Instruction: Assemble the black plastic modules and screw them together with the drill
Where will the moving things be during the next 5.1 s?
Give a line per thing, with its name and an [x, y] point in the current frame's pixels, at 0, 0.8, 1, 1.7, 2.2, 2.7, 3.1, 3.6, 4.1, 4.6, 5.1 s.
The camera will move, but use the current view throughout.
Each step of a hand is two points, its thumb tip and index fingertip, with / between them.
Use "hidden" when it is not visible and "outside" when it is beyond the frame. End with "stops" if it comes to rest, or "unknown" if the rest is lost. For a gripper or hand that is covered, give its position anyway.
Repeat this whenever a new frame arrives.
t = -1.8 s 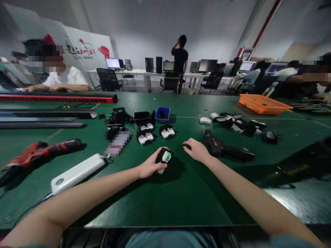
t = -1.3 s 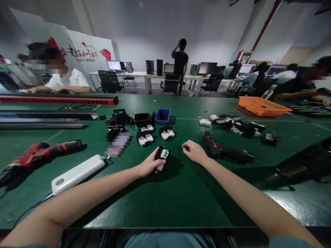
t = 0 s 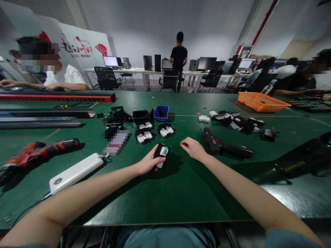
black and white module with green board: [162, 154] [161, 154] [161, 153] [162, 153] [157, 149] [159, 150] stops
left hand: [166, 158]/[165, 147] [166, 158]/[165, 148] [166, 157]/[165, 148] [166, 157]/[165, 148] [164, 152]/[159, 142] [165, 155]/[160, 141] [166, 157]/[161, 142] stops
right hand: [182, 145]/[181, 146] [183, 144]/[183, 145] [184, 145]/[182, 145] [184, 144]/[185, 145] [180, 145]/[179, 146] [169, 155]/[168, 156] [168, 156]/[168, 157] [167, 156]/[168, 158] [167, 157]/[168, 159] [170, 154]/[171, 155] [165, 159]/[165, 161]

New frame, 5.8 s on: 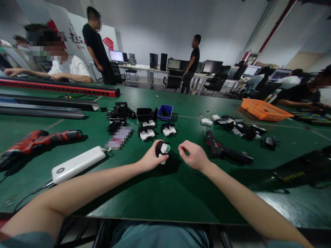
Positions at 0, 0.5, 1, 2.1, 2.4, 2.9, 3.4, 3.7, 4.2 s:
black and white module with green board: [163, 150] [161, 148] [156, 141] [154, 138] [155, 139] [155, 139] stops
black cordless drill: [219, 149] [220, 149] [221, 148] [204, 155] stops
left hand: [168, 156]/[165, 143] [166, 152]/[164, 146] [162, 145]/[157, 134] [160, 143]/[155, 132] [160, 144]/[155, 132] [160, 144]/[155, 132] [161, 145]/[156, 132] stops

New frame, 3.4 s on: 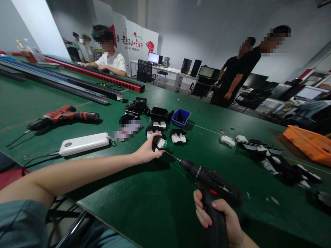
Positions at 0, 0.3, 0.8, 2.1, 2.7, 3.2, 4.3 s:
black and white module with green board: [159, 144] [159, 144] [161, 145] [160, 145] [160, 144] [172, 129] [200, 148]
black cordless drill: [212, 185] [212, 186] [212, 188] [212, 187] [213, 186] [217, 185] [220, 185]
left hand: [163, 151]/[162, 136] [164, 151]/[162, 136] [164, 154]/[164, 137] [163, 153]/[163, 137] [163, 152]/[163, 136] [178, 139]/[179, 120] [199, 150]/[211, 138]
right hand: [213, 200]/[201, 201] [214, 202]/[201, 202] [214, 205]/[201, 204] [213, 203]/[200, 202] [213, 202]/[199, 200] [215, 195]/[201, 191] [218, 193]/[206, 189]

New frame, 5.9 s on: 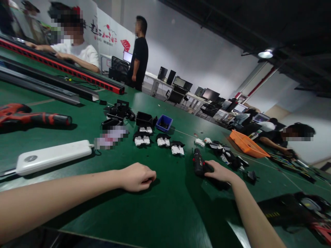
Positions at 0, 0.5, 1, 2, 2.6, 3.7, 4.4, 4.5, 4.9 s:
black and white socket module: [163, 141] [162, 141] [158, 138] [161, 172] [158, 169] [150, 182] [148, 162] [146, 157] [146, 158]
black plastic cover: hidden hidden hidden [149, 153] [152, 158] [146, 180] [146, 159] stops
left hand: [149, 183]/[152, 183] [149, 183]/[152, 183] [149, 178]/[152, 178] [149, 151]/[152, 148] [152, 155]/[154, 152] [158, 180]/[162, 177] [156, 169]/[154, 158] [157, 166]/[152, 153] [157, 169]/[153, 152]
right hand: [205, 173]/[204, 162] [159, 141]/[168, 133] [153, 140]/[159, 131] [159, 182]/[164, 157] [159, 177]/[165, 160] [162, 152]/[163, 146] [168, 154]/[168, 153] [170, 153]/[168, 153] [157, 163]/[157, 162]

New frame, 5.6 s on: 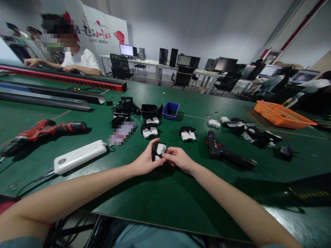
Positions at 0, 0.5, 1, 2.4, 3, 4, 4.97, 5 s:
left hand: [165, 160]/[161, 140] [160, 155]/[163, 139] [161, 155]/[164, 142] [160, 156]/[164, 143] [160, 152]/[163, 141] [162, 152]/[162, 141] [163, 156]/[163, 143] [163, 156]/[163, 143]
right hand: [162, 155]/[166, 157] [172, 144]/[172, 140] [171, 140]/[171, 140] [172, 150]/[173, 151] [182, 141]/[183, 143] [164, 154]/[164, 153] [174, 155]/[169, 148] [174, 155]/[169, 148]

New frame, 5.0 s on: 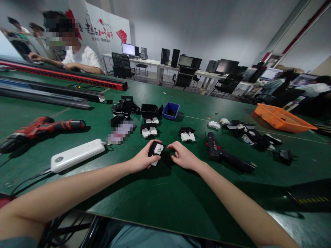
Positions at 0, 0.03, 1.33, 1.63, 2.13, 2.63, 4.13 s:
black cordless drill: [219, 152] [219, 152] [219, 152] [219, 152] [219, 152] [219, 152] [202, 164]
black and white socket module: [157, 152] [157, 152] [158, 152] [159, 153] [159, 154] [157, 154] [149, 139]
black plastic cover: [152, 148] [152, 148] [154, 150] [154, 151] [154, 152] [152, 150] [144, 138]
left hand: [162, 157]/[162, 143] [162, 157]/[162, 143] [158, 164]/[163, 144] [159, 164]/[163, 145] [159, 164]/[164, 145] [160, 160]/[162, 145] [154, 143]/[149, 133]
right hand: [172, 156]/[168, 149] [173, 156]/[168, 149] [159, 160]/[156, 159] [159, 162]/[157, 161] [160, 161]/[166, 157] [183, 153]/[183, 152] [205, 175]/[194, 175]

